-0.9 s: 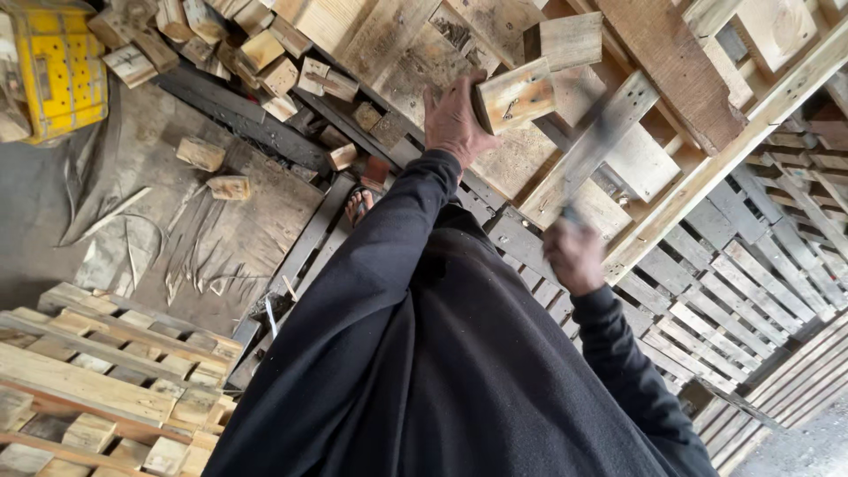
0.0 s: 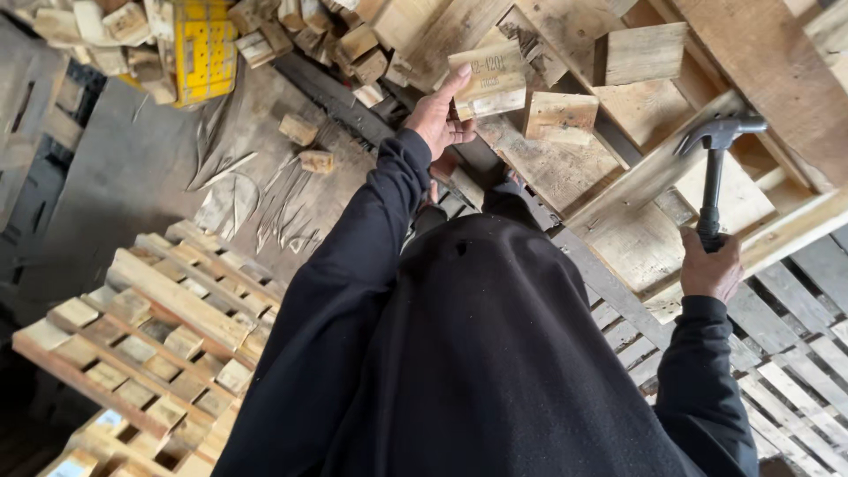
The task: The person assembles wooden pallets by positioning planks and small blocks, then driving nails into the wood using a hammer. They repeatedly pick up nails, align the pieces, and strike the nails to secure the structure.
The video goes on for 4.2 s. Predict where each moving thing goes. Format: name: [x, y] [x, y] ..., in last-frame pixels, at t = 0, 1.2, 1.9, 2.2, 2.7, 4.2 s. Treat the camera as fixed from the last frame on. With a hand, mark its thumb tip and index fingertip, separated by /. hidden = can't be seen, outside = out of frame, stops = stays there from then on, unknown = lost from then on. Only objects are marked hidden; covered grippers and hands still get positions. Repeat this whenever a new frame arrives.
claw hammer with black grip: [714, 172] [684, 201] stops
pale wooden block with stamp: [486, 80] [466, 97] [492, 99] [483, 79] [483, 123] [473, 117]
wooden block with brown streak: [560, 117] [560, 117] [560, 117] [560, 117] [546, 129] [521, 152]
darker wooden block: [641, 54] [577, 225] [643, 175] [637, 172] [642, 181] [642, 181]
left hand: [463, 71]/[473, 97] [430, 78]/[465, 121] [486, 147]/[518, 49] [489, 120]/[464, 36] [478, 179]/[454, 84] [483, 140]/[433, 118]
right hand: [682, 230]/[711, 242] [555, 241]/[616, 237] [611, 204]/[679, 177] [607, 201]/[679, 170] [535, 166]/[552, 120] [504, 175]/[533, 133]

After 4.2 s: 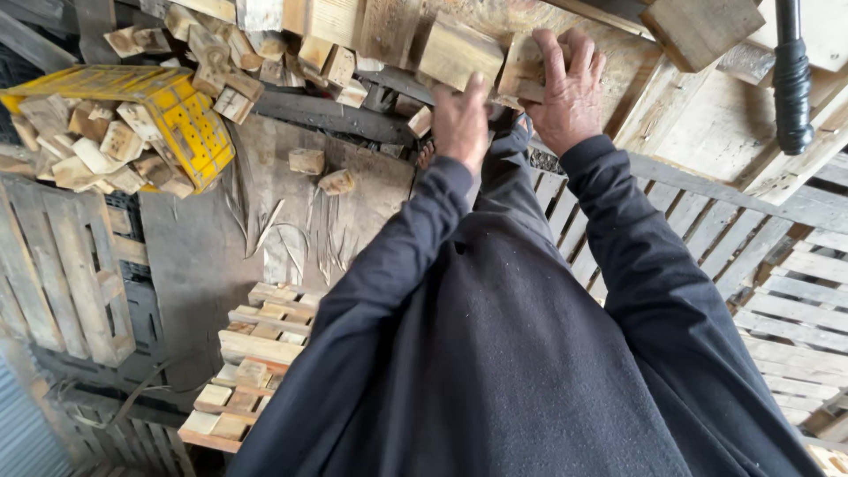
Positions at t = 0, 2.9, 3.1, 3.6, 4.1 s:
pale wooden block with stamp: [460, 54] hidden [426, 37] [424, 41] hidden
darker wooden block: [702, 29] hidden [615, 116] [599, 102] [582, 87]
left hand: [481, 76]/[417, 78] [500, 94]/[507, 26] [496, 92]/outside [494, 98]/[520, 6] [479, 101]/[505, 11]

